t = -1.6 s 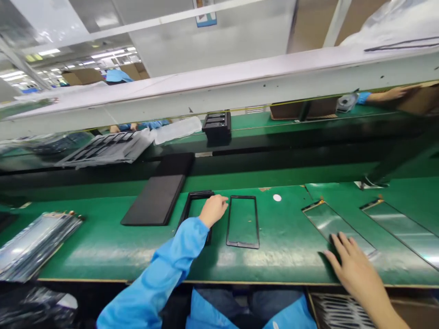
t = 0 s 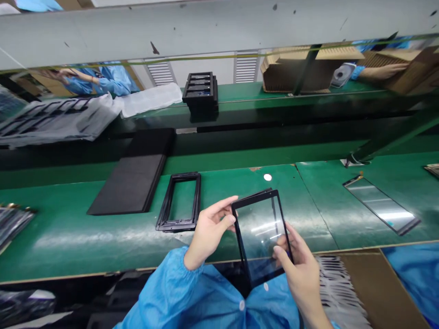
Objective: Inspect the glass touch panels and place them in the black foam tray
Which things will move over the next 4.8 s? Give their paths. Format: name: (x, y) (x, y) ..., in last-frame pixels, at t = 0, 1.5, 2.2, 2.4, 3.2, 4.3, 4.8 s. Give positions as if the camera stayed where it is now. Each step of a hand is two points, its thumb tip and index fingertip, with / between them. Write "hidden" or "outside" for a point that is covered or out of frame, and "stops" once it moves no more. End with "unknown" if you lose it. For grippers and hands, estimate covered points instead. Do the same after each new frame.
black plastic bezel frame: (258, 238) (262, 259) (262, 246) (262, 248) (253, 255) (273, 263) (265, 248)
glass touch panel: (264, 238) (274, 257) (268, 246) (270, 247) (256, 256) (284, 264) (271, 249)
left hand: (238, 216)/(237, 198) (240, 233)/(241, 217) (241, 225)/(238, 213) (240, 227)/(235, 217) (263, 237)/(267, 234) (252, 239)/(254, 217) (236, 227)/(229, 213)
right hand: (277, 244)/(284, 225) (288, 220)/(282, 219) (308, 223)/(293, 230) (308, 223)/(295, 238) (288, 241)/(283, 233) (289, 228)/(275, 239) (312, 227)/(293, 218)

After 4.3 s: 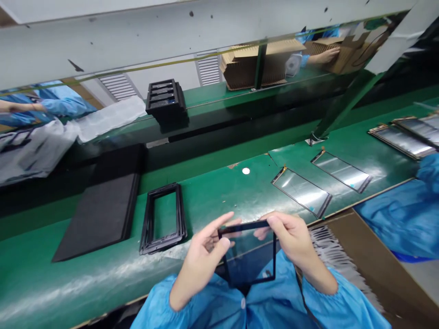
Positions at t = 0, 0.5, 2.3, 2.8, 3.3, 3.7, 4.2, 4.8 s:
black plastic bezel frame: (249, 253) (244, 241) (93, 231) (89, 228) stops
glass touch panel: (249, 253) (244, 241) (93, 231) (89, 228) stops
black plastic bezel frame: (163, 217) (163, 217) (163, 217) (159, 224) (189, 232) (231, 240) (234, 241) (234, 237)
glass touch panel: (302, 192) (302, 192) (302, 192) (285, 212) (283, 234) (244, 250) stops
left hand: (232, 236)/(233, 214) (216, 229)/(210, 217) (83, 230)/(75, 229) (154, 195)/(151, 192) (164, 207)/(167, 192) (211, 228)/(210, 209) stops
right hand: (262, 216)/(254, 229) (285, 208)/(270, 204) unknown

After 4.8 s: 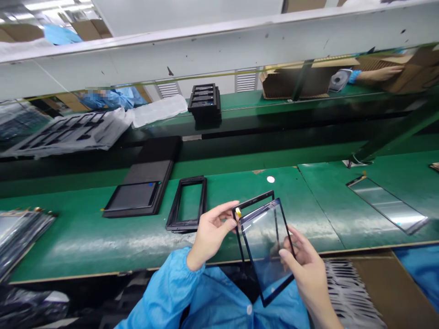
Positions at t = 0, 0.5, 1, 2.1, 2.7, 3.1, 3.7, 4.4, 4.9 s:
black plastic bezel frame: (259, 235) (262, 244) (264, 242) (262, 256) (261, 245) (261, 245) (256, 251) (259, 264) (270, 269)
glass touch panel: (270, 250) (266, 245) (264, 242) (262, 256) (261, 245) (261, 245) (256, 251) (259, 264) (270, 269)
left hand: (240, 220)/(238, 203) (242, 222)/(241, 205) (240, 218)/(238, 201) (237, 229)/(239, 217) (241, 226)/(242, 213) (238, 224)/(234, 213) (261, 234)/(269, 230) (252, 226)/(254, 220) (258, 252)/(267, 222)
right hand: (281, 246)/(287, 227) (281, 244)/(287, 226) (277, 242)/(284, 223) (286, 218)/(281, 217) (297, 223)/(287, 232) (306, 221)/(296, 237) (285, 235)/(282, 230) (292, 223)/(277, 234) (273, 231)/(265, 237)

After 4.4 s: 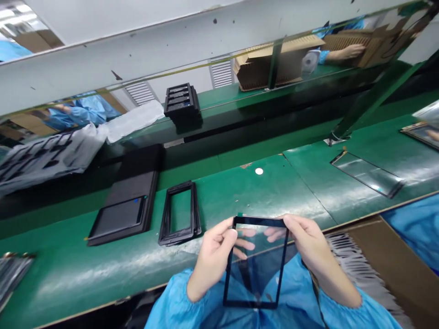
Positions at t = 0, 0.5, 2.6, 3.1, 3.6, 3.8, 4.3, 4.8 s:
black plastic bezel frame: (256, 262) (267, 264) (128, 186) stops
glass touch panel: (256, 262) (267, 264) (128, 186) stops
black plastic bezel frame: (179, 212) (179, 212) (179, 212) (179, 218) (205, 221) (239, 224) (250, 223) (256, 236)
glass touch panel: hidden (312, 186) (312, 186) (303, 205) (293, 226) (275, 241) (269, 240) (266, 233)
left hand: (240, 227)/(245, 219) (253, 250)/(258, 218) (110, 188)/(106, 188) (170, 193)/(169, 192) (186, 202)/(187, 182) (220, 209)/(221, 193) (228, 213)/(226, 196) (233, 217)/(230, 199)
right hand: (281, 215)/(269, 228) (264, 226)/(258, 233) (258, 215)/(256, 212) unknown

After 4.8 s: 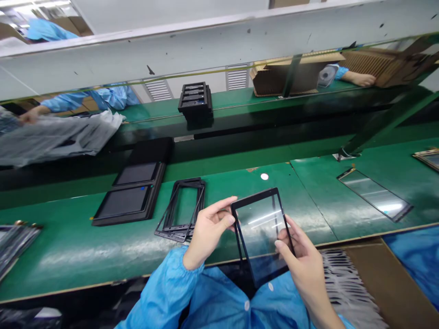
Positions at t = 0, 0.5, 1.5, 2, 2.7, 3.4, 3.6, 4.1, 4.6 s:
black plastic bezel frame: (259, 238) (263, 240) (262, 255) (261, 253) (258, 244) (256, 244) (253, 249) (271, 263) (274, 266)
glass touch panel: (264, 239) (263, 240) (267, 254) (264, 253) (264, 242) (260, 243) (258, 248) (277, 261) (283, 265)
left hand: (238, 216)/(236, 198) (239, 215)/(236, 197) (242, 231)/(242, 217) (253, 239)/(257, 212) (237, 225)/(233, 213) (260, 226)/(267, 225) (264, 234)/(275, 226) (260, 228)/(262, 222) (264, 253)/(272, 223)
right hand: (278, 239)/(285, 218) (277, 240)/(282, 219) (289, 219)/(282, 217) (278, 222)/(269, 218) (306, 220)/(296, 232) (294, 232)/(287, 225) (280, 234)/(273, 222) (302, 218)/(286, 235) (270, 233)/(268, 247)

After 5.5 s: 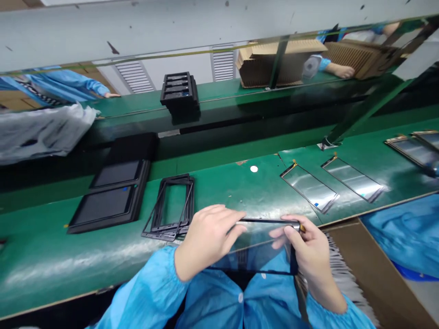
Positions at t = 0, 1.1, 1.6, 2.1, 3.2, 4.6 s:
black plastic bezel frame: (250, 247) (264, 217) (263, 217) (264, 218) (262, 213) (232, 234)
glass touch panel: (250, 247) (264, 217) (263, 217) (264, 218) (262, 213) (232, 234)
left hand: (243, 228)/(249, 219) (242, 238)/(246, 217) (244, 258)/(249, 214) (247, 257)/(248, 217) (222, 217)/(227, 209) (220, 209)/(231, 200)
right hand: (284, 222)/(281, 219) (270, 212)/(280, 190) (270, 210)/(283, 189) (271, 212)/(284, 190) (267, 216)/(269, 201) (231, 241)/(229, 230)

